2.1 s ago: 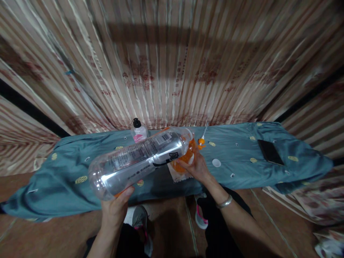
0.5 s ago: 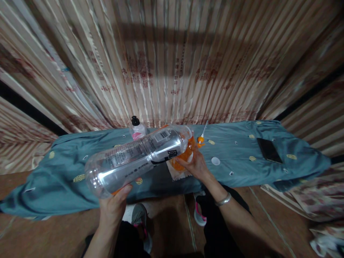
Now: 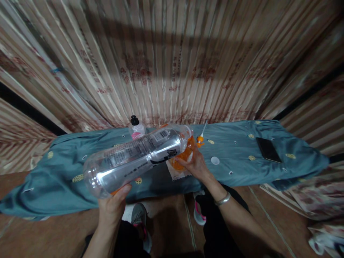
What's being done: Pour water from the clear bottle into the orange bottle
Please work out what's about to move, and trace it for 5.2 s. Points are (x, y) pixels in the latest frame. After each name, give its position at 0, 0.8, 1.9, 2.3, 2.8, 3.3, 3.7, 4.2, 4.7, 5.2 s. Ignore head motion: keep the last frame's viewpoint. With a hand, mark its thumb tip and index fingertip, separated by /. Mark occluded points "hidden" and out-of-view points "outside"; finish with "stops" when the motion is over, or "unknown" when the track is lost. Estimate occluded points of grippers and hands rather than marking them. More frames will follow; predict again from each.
left hand: (131, 181)/(120, 160) (131, 180)/(120, 158) (131, 180)/(120, 159) (131, 180)/(120, 158) (131, 180)/(119, 159) (130, 181)/(122, 166) (131, 180)/(120, 161) (131, 180)/(120, 159) (131, 179)/(118, 158) (131, 181)/(124, 168)

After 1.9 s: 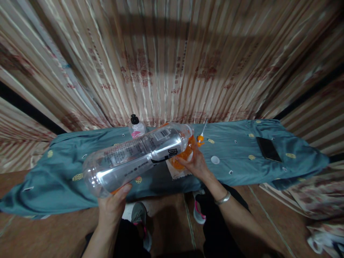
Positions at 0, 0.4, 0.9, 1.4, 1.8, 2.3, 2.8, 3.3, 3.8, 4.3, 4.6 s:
left hand: (131, 179)/(120, 158) (131, 179)/(120, 157) (131, 179)/(119, 158) (130, 180)/(122, 165) (131, 179)/(120, 160) (131, 179)/(120, 158) (131, 178)/(118, 157) (131, 180)/(124, 167) (131, 183)/(124, 161) (122, 179)/(122, 159) (120, 178)/(121, 162)

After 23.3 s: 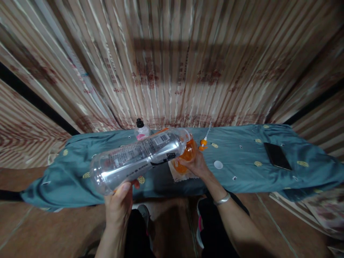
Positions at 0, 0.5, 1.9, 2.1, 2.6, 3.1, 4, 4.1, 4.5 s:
left hand: (130, 179)/(127, 175) (131, 181)/(129, 177) (132, 186)/(134, 182) (132, 184)/(132, 181) (133, 184)/(128, 184) (133, 184)/(126, 177) (133, 184)/(125, 170) (132, 185)/(126, 172) (134, 185)/(121, 168)

